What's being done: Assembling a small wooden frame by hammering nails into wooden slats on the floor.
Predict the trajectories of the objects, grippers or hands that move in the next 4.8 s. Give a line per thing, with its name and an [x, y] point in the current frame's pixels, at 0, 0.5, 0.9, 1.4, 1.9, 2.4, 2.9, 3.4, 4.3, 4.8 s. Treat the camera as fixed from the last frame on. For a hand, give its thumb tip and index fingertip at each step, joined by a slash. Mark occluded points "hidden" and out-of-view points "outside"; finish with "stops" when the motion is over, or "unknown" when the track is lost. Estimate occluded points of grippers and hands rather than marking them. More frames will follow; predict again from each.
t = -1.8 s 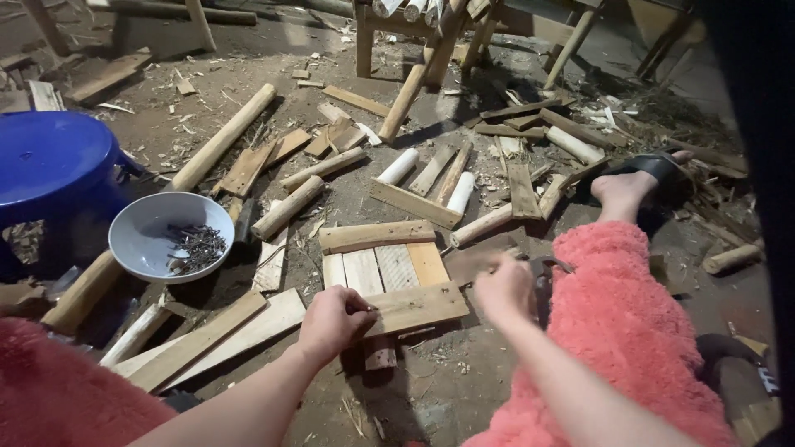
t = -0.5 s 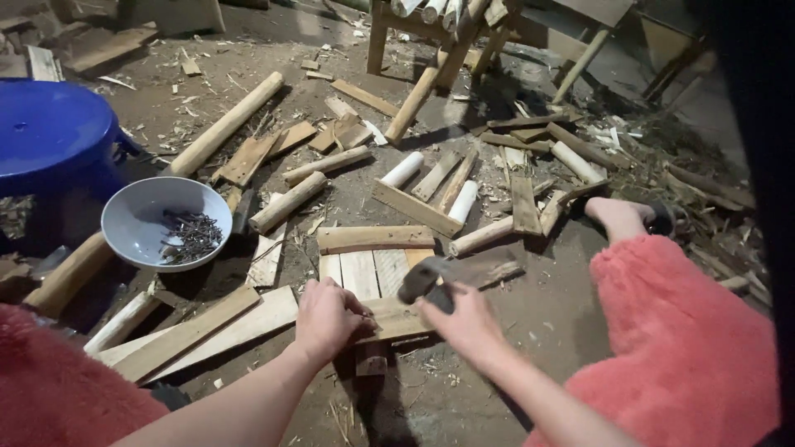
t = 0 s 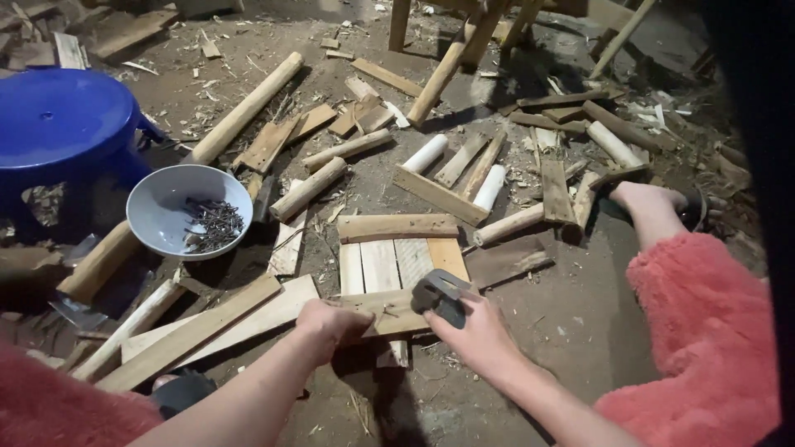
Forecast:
claw hammer: [443, 299] [413, 295] [401, 307] [403, 297] [416, 272] [403, 303] [411, 270] [428, 264] [405, 292] [416, 264]
left hand: [368, 320]/[353, 324] [369, 318]/[347, 324] [367, 322]/[347, 322] [366, 318]/[345, 324] [362, 320]/[354, 319] [362, 320]/[345, 317] [364, 314]/[348, 310] [362, 313]/[348, 311] [365, 316]/[346, 319] [367, 318]/[344, 310]
right hand: [434, 321]/[437, 314] [404, 311]/[406, 301] [399, 324]/[403, 306] [399, 313]/[412, 310] [399, 283]/[406, 279] [393, 316]/[407, 327] [397, 286]/[401, 281] [410, 274]/[423, 276] [385, 302]/[394, 290] [380, 257]/[401, 278]

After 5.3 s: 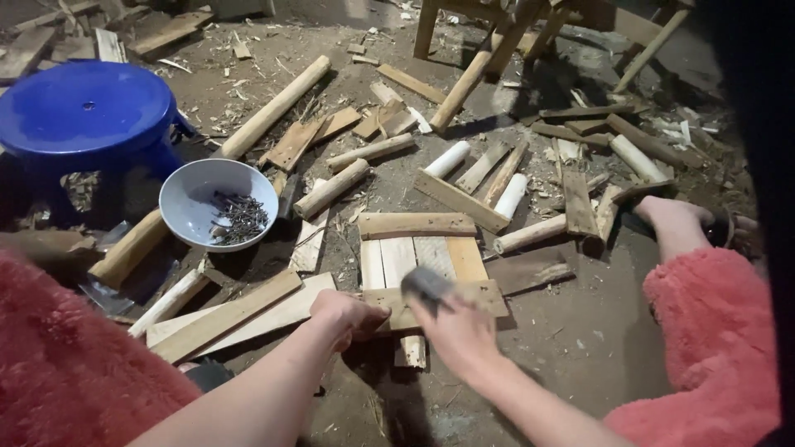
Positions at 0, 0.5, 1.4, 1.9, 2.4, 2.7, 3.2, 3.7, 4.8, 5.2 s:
claw hammer: [427, 291] [441, 289] [432, 281] [431, 249] [414, 261] [407, 255] [410, 275] [409, 238] [424, 237] [419, 218]
left hand: [388, 309]/[364, 323] [390, 307]/[372, 317] [387, 313]/[371, 306] [385, 313]/[369, 300] [384, 308]/[373, 302] [384, 295]/[366, 298] [382, 293]/[369, 314] [380, 296]/[369, 313] [378, 291]/[363, 309] [380, 296]/[347, 307]
right hand: [412, 291]/[413, 296] [429, 298]/[444, 309] [409, 276]/[427, 305] [395, 256]/[421, 276] [406, 278]/[419, 284] [391, 273]/[406, 281] [410, 291]/[414, 284] [407, 258]/[413, 260] [407, 252]/[430, 286] [413, 229]/[425, 259]

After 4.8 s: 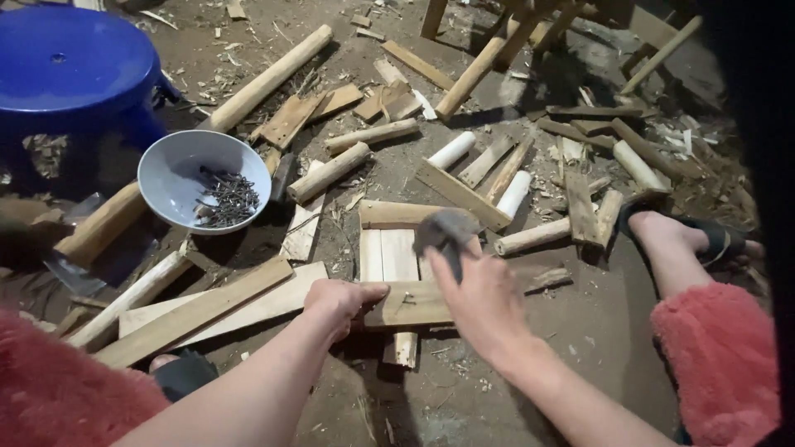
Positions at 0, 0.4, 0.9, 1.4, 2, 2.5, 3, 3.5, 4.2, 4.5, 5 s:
claw hammer: [446, 242] [447, 221] [451, 233] [431, 274] [583, 305] [588, 358] [555, 370] [579, 376] stops
slatted wooden frame: [420, 266] [419, 265] [420, 267] [425, 266] [432, 263] [442, 255] [433, 250] [433, 258] stops
left hand: [382, 290]/[364, 307] [385, 296]/[347, 304] [382, 290]/[342, 301] [389, 294]/[344, 304] [395, 276]/[394, 290] [404, 271]/[399, 289] [397, 264]/[398, 273] [399, 273]/[395, 277] [393, 282]/[394, 293] stops
right hand: [424, 255]/[443, 292] [432, 231]/[441, 263] [426, 248]/[442, 274] [412, 286]/[435, 305] [570, 309]/[580, 326] [574, 333]/[594, 338] [545, 344]/[572, 325] [433, 303]/[420, 282] [418, 297]/[417, 296] [411, 285]/[418, 301] [415, 291]/[415, 306]

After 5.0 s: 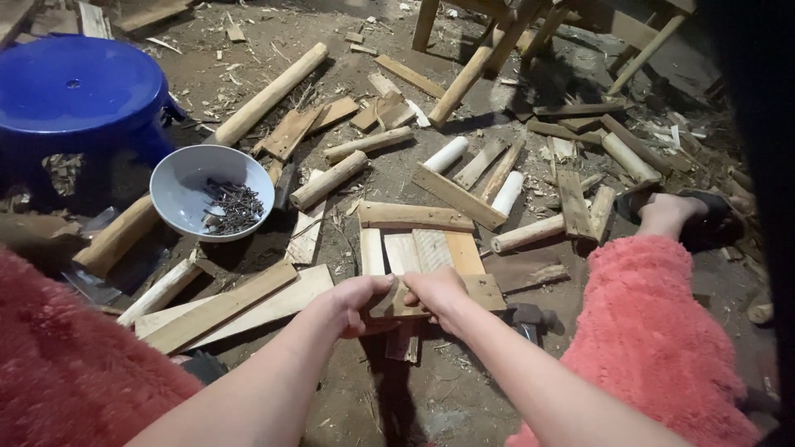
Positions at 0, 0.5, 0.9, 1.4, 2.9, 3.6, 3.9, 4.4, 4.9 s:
slatted wooden frame: [424, 260] [424, 259] [424, 256] [426, 253] [433, 242] [424, 254] stops
left hand: [389, 280]/[390, 293] [394, 276]/[391, 291] [407, 268]/[391, 284] [410, 266]/[394, 286] [389, 251]/[396, 261] [383, 273]/[384, 287] [386, 279]/[386, 293] [391, 292]/[390, 303] [391, 294]/[392, 305]
right hand: [408, 285]/[409, 299] [415, 281]/[409, 298] [507, 286]/[506, 293] [514, 329]/[557, 305] [433, 301]/[430, 301] [420, 317]/[416, 312] [431, 308]/[420, 306] [435, 311]/[432, 314] [474, 280]/[458, 300]

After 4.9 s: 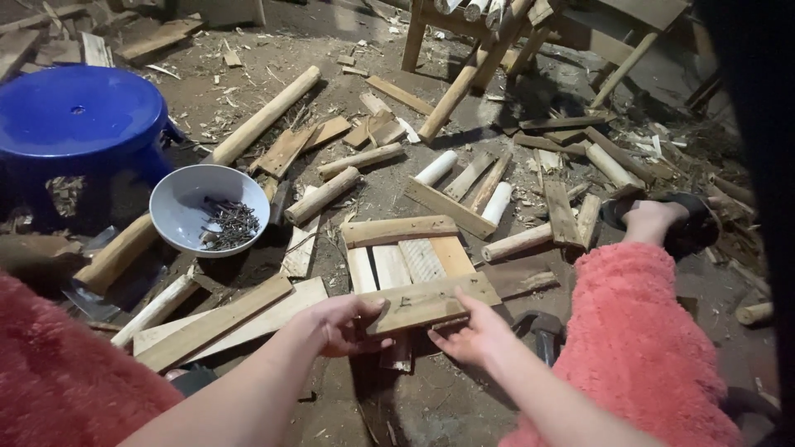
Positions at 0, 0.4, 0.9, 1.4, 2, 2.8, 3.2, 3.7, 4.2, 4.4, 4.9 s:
slatted wooden frame: [411, 269] [415, 271] [426, 275] [418, 277] [423, 279] stops
left hand: [380, 303]/[382, 315] [386, 291]/[398, 300] [389, 293]/[392, 294] [375, 295]/[375, 304] [380, 299]/[384, 306] [389, 306]/[386, 313] [392, 308]/[388, 320] [393, 311]/[389, 324] [391, 313]/[388, 323] stops
right hand: [461, 289]/[448, 309] [464, 298]/[454, 309] [470, 311]/[462, 315] [450, 326]/[440, 338] [441, 319]/[436, 337] [423, 325]/[415, 333] [427, 327]/[422, 333] [424, 331]/[424, 335] stops

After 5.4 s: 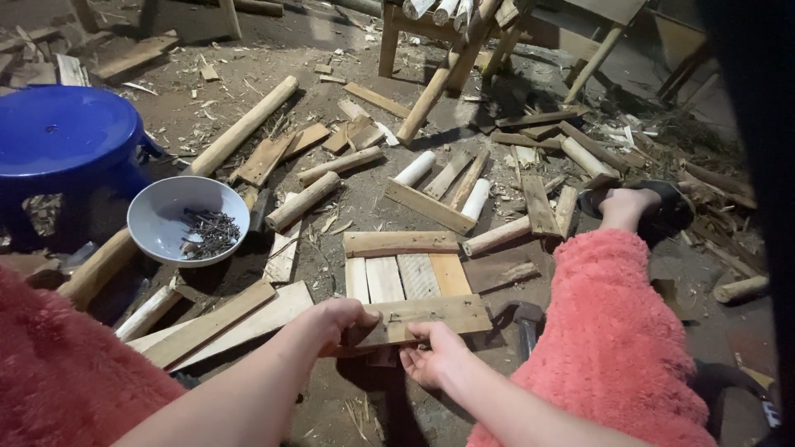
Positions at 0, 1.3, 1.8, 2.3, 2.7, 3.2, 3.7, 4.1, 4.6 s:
left hand: [376, 319]/[374, 329] [371, 316]/[373, 328] [369, 318]/[367, 326] [374, 321]/[362, 333] [372, 321]/[360, 332] [370, 326]/[349, 333] [375, 313]/[350, 268] [372, 311]/[367, 271] [372, 319]/[372, 277]
right hand: [415, 329]/[415, 337] [410, 331]/[411, 335] [408, 332]/[407, 336] [406, 329]/[415, 349] [404, 328]/[408, 301] [403, 334]/[390, 329] [414, 350]/[407, 324] [418, 355]/[414, 322] [420, 354]/[411, 324]

